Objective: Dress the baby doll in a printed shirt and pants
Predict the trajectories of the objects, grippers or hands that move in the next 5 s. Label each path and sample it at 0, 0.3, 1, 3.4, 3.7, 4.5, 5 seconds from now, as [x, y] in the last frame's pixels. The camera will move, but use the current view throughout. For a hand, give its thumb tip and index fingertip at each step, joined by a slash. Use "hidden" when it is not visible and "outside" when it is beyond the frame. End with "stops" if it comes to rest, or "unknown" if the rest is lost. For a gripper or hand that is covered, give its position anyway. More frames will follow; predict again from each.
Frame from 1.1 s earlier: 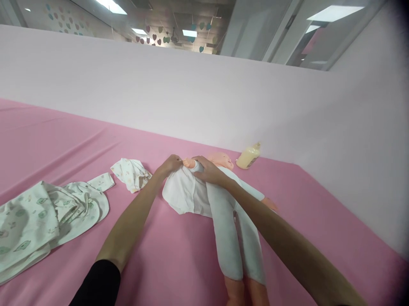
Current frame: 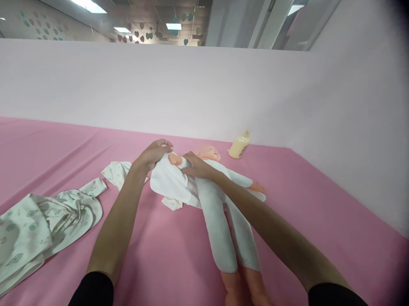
white printed baby shirt: [179, 184] [180, 189] [181, 192] [187, 192] [184, 192] [182, 185] [190, 187]
left hand: [173, 151]/[173, 148] [174, 162]/[170, 158] [179, 173]/[174, 176] [170, 166]/[166, 169] [175, 173]/[167, 176] [170, 148]/[166, 153] [183, 141]/[180, 148]
right hand: [183, 170]/[180, 162] [190, 174]/[185, 168] [192, 176]/[188, 166] [222, 168]/[224, 164] [188, 176]/[179, 168] [188, 166]/[181, 157] [184, 168]/[180, 158]

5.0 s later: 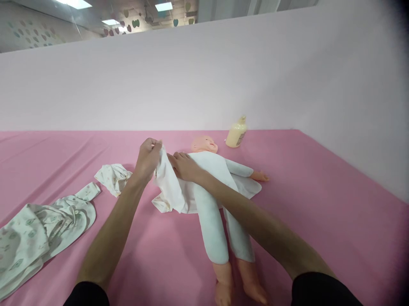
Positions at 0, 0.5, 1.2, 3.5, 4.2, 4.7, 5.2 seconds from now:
white printed baby shirt: [174, 187] [171, 189] [170, 191] [178, 182] [181, 176] [181, 184] [179, 180]
left hand: [162, 140]/[160, 147] [162, 149]/[160, 159] [159, 168]/[155, 169] [184, 158]/[180, 157] [190, 144]/[190, 145] [201, 155]/[199, 155] [176, 165]/[172, 168]
right hand: [172, 166]/[168, 156] [174, 171]/[172, 165] [172, 172]/[172, 167] [224, 163]/[224, 173] unknown

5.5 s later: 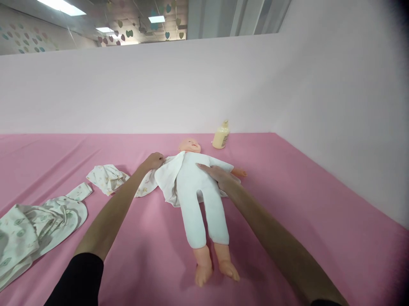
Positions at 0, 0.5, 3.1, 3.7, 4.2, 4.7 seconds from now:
baby doll with white cloth body: [197, 180] [197, 180] [186, 179] stops
white printed baby shirt: [168, 177] [169, 177] [215, 176] stops
left hand: [165, 161]/[161, 164] [174, 153]/[176, 158] [227, 157]/[228, 150] stops
right hand: [199, 164]/[208, 170] [198, 165]/[204, 169] [229, 152]/[233, 156] unknown

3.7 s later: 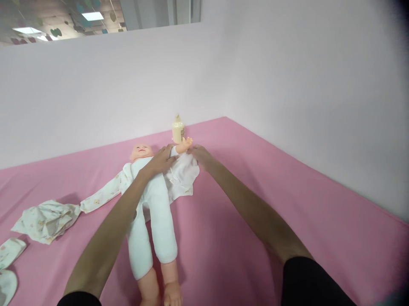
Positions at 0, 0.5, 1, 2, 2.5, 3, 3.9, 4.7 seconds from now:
left hand: [177, 156]/[178, 148] [178, 156]/[178, 147] [178, 157]/[178, 147] [187, 159]/[187, 152] [188, 155]/[186, 153] [188, 159]/[184, 159] [184, 164]/[178, 165] [177, 168]/[178, 165]

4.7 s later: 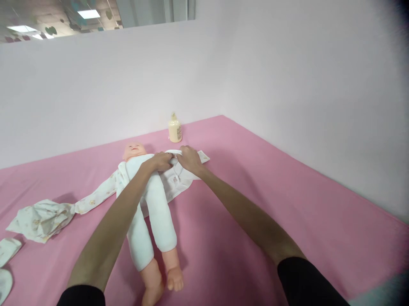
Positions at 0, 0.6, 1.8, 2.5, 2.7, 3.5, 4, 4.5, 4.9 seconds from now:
baby doll with white cloth body: [144, 186] [145, 186] [145, 188] [141, 194] stops
white printed baby shirt: [174, 177] [170, 175] [152, 177] [143, 185] [142, 184] [146, 184] stops
left hand: [173, 166]/[174, 164] [161, 164]/[165, 161] [153, 172]/[153, 165] [134, 168]/[135, 161] [127, 171]/[131, 164] [129, 171]/[132, 165] [130, 167]/[130, 164] [138, 156]/[138, 155] [130, 158]/[130, 159]
right hand: [180, 153]/[180, 156] [174, 155]/[176, 157] [170, 181]/[170, 170] [145, 187]/[151, 196] [156, 181]/[163, 189] [182, 161]/[181, 163] [185, 162]/[188, 166] [172, 162]/[175, 164] [179, 162]/[186, 166]

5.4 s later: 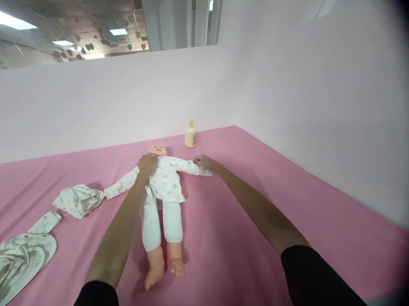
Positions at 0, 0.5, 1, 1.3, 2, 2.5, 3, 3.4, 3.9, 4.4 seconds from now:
white printed baby shirt: [163, 178] [162, 179] [159, 182] [155, 181] [155, 183] [155, 184] [156, 186] [158, 188] [157, 187] [161, 185]
right hand: [193, 164]/[195, 166] [198, 161]/[197, 164] [158, 174]/[164, 174] [149, 187]/[153, 182] [161, 198]/[156, 191] [165, 189]/[161, 190] [159, 205]/[157, 205] [157, 183]/[161, 186] [156, 161]/[163, 162] [161, 158]/[163, 160]

